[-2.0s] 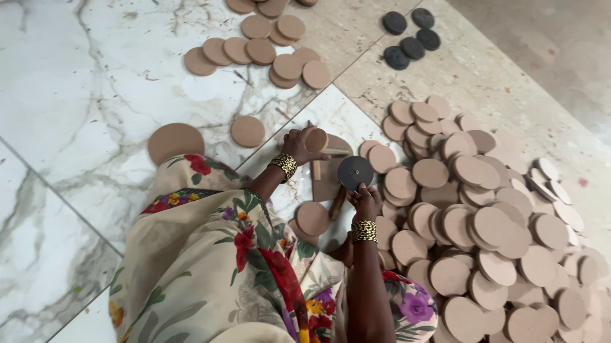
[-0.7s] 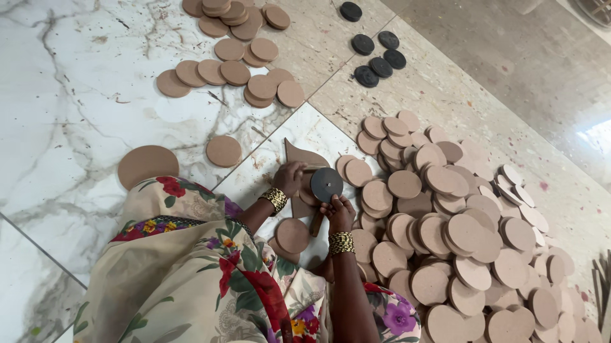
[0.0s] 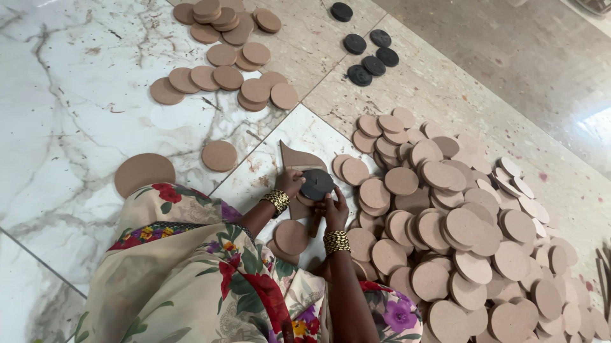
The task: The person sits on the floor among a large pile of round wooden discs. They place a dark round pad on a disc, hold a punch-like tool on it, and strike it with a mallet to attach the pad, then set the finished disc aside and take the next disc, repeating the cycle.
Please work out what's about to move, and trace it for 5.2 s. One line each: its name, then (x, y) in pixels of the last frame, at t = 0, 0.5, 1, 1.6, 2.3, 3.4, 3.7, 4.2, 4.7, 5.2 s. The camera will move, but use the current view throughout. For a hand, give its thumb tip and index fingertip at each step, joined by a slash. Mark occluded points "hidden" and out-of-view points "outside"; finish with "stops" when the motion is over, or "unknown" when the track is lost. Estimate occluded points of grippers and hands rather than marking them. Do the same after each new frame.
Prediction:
left hand: (308, 177)/(304, 171) (305, 175)/(302, 168) (295, 175)/(299, 165) (290, 179)/(300, 164) (289, 178)/(302, 168) (288, 175)/(300, 163) (287, 177)/(300, 164) (286, 175)/(299, 164) stops
right hand: (327, 196)/(336, 186) (330, 200)/(337, 194) (321, 200)/(328, 186) (319, 197)/(327, 188) (316, 195)/(332, 178) (308, 201)/(325, 181) (303, 200)/(321, 184) (307, 190)/(313, 174) (312, 197)/(319, 173) (303, 200)/(313, 185)

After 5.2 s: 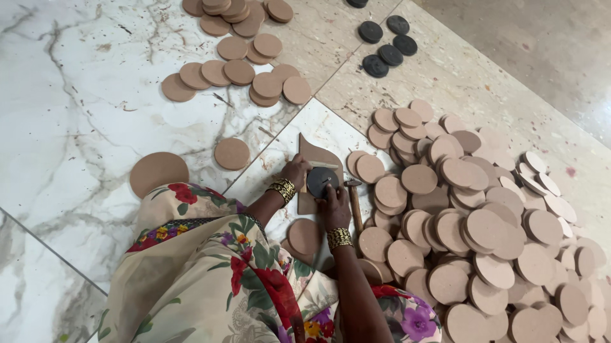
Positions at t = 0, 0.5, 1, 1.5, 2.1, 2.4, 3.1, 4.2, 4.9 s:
small wooden-handled hammer: (355, 205) (355, 205) (358, 205) (356, 204) (353, 196) (349, 189) (349, 190) (352, 213) (355, 218)
tan wooden disc: hidden hidden hidden hidden hidden hidden hidden (324, 185) (333, 195)
left hand: (302, 172)/(312, 170) (333, 186)/(332, 178) (331, 186)/(330, 178) (328, 182)/(328, 177) (329, 182)/(328, 177) (329, 182)/(328, 176) (329, 181)/(327, 176) (337, 187)/(329, 161) (330, 170)/(331, 158)
right hand: (319, 201)/(329, 185) (328, 204)/(330, 188) (336, 199)/(339, 186) (353, 214)/(360, 209) (355, 208)/(363, 194) (350, 208)/(359, 195) (347, 205)/(356, 191) (345, 202)/(354, 195) (348, 206)/(349, 197)

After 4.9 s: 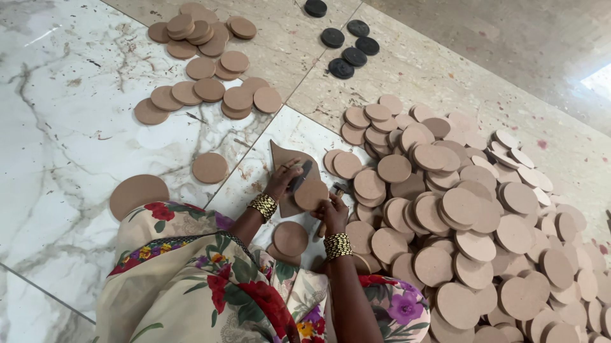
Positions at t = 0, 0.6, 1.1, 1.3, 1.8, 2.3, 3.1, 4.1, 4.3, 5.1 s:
black round pad with centre pin: (301, 174) (309, 183) (310, 202) (315, 198) (318, 193) (337, 187) (300, 194) (299, 189) stops
tan wooden disc: (310, 194) (450, 164) (454, 152) stops
tan wooden disc: (209, 168) (209, 168) (209, 168) (209, 168) (222, 160) (302, 182) hidden hidden hidden hidden
tan wooden disc: (290, 238) (290, 238) (290, 238) (290, 238) (290, 238) (290, 238) (301, 247) stops
left hand: (300, 170)/(301, 159) (299, 167)/(310, 173) (312, 180)/(311, 202) (299, 173)/(296, 172) (242, 164)/(209, 134) (304, 179)/(292, 152) (279, 183)/(281, 179) (289, 182)/(285, 167) (289, 186)/(286, 169) (305, 192)/(301, 181)
right hand: (324, 202)/(324, 194) (349, 188)/(351, 181) (313, 203)/(316, 196) (319, 197)/(321, 193) (323, 193)/(326, 188) (343, 190)/(346, 186) (314, 206)/(306, 189) (313, 206)/(316, 187) (312, 207)/(317, 188) (329, 200)/(337, 192)

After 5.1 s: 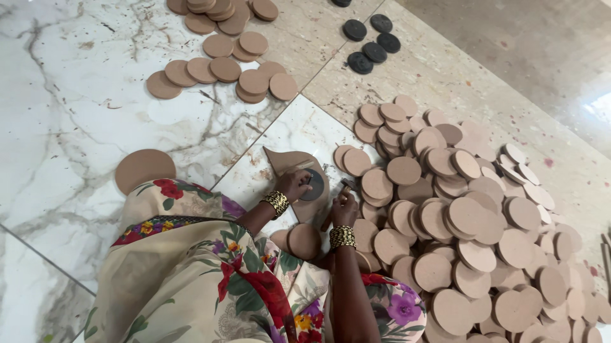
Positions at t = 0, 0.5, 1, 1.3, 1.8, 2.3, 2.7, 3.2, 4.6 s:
black round pad with centre pin: (308, 185) (308, 184) (310, 184) (311, 184) (310, 184) (311, 184) (311, 184) (312, 185) (297, 161)
small wooden-handled hammer: (335, 207) (333, 206) (326, 195) (329, 187) (325, 191) (339, 186) (345, 193) (340, 204) (342, 197)
left hand: (312, 188)/(310, 176) (315, 184)/(313, 180) (314, 184)/(311, 179) (316, 183)/(310, 179) (316, 182)/(312, 178) (316, 183)/(312, 178) (317, 183)/(313, 179) (315, 203)/(317, 171) (300, 154)/(300, 157)
right hand: (335, 198)/(343, 190) (329, 204)/(333, 204) (327, 206)/(336, 190) (332, 202)/(339, 187) (325, 202)/(331, 188) (336, 203)/(343, 189) (342, 204)/(349, 193) (341, 199)/(353, 188) (322, 201)/(330, 183)

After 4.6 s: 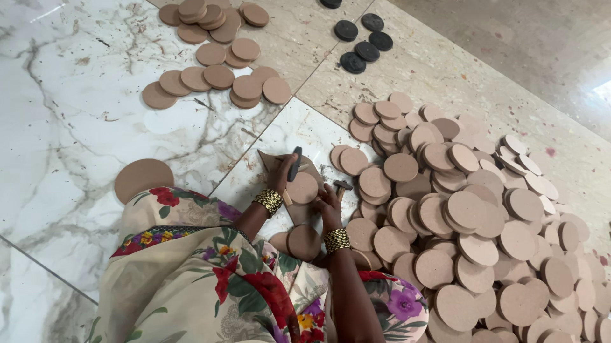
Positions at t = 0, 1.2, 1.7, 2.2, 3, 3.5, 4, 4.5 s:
black round pad with centre pin: (294, 164) (313, 193) (312, 190) (321, 189) stops
tan wooden disc: (303, 188) (491, 171) stops
tan wooden disc: (158, 95) (158, 95) (158, 95) (158, 95) (169, 93) (192, 101) (205, 99) (207, 126)
tan wooden disc: (176, 83) (176, 83) (176, 83) (176, 83) (179, 72) (204, 89) (223, 91) (224, 129)
tan wooden disc: (196, 79) (196, 79) (196, 79) (196, 79) (198, 69) (223, 118) (228, 126) (224, 158)
tan wooden disc: (219, 76) (219, 76) (219, 76) (219, 76) (213, 65) (236, 124) (242, 137) (254, 178)
tan wooden disc: (247, 87) (247, 87) (247, 87) (247, 87) (247, 87) (266, 95) (257, 115) (255, 165)
tan wooden disc: (264, 77) (264, 77) (264, 77) (264, 77) (264, 77) (268, 69) (249, 83) (245, 118)
tan wooden disc: (277, 91) (277, 91) (277, 91) (277, 91) (277, 91) (287, 83) (261, 90) (262, 132)
left hand: (293, 157)/(294, 159) (313, 210)/(319, 176) (292, 155)/(288, 135) (193, 70)/(186, 64) (175, 70)/(168, 71) (208, 82)/(191, 78) (227, 88)/(213, 74) (233, 120)/(221, 102)
right hand: (318, 202)/(325, 184) (327, 186)/(333, 180) (306, 171)/(311, 162) (243, 108)/(249, 99) (184, 71)/(191, 57) (246, 72)/(250, 56) (234, 80)/(236, 70) (243, 136)/(249, 113)

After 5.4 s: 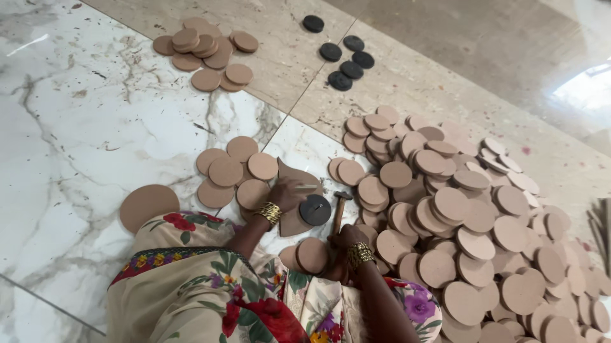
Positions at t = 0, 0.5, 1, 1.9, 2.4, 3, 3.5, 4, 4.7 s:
black round pad with centre pin: (315, 210) (315, 210) (315, 210) (315, 209) (324, 201) (313, 201) (316, 205) (315, 206) (312, 196)
small wooden-handled hammer: (338, 216) (336, 207) (343, 202) (325, 195) (337, 185) (323, 185) (349, 184) (348, 174) (340, 184)
tan wooden disc: (263, 166) (268, 164) (273, 169) (297, 180) (301, 184) (307, 203) (306, 211) hidden hidden
left hand: (306, 199)/(303, 183) (289, 173)/(277, 149) (287, 187)/(269, 154) (308, 193)/(289, 161) (307, 201)/(293, 164) (298, 197)/(299, 178) (302, 190)/(304, 181) (323, 206)/(321, 197) (323, 192)/(318, 184)
right hand: (330, 238)/(340, 242) (329, 226)/(339, 226) (345, 209)/(346, 212) (320, 217)/(334, 210) (320, 206)/(340, 202) (307, 213)/(325, 205) (342, 194)/(338, 201) (347, 192)/(344, 188) (343, 195)/(339, 195)

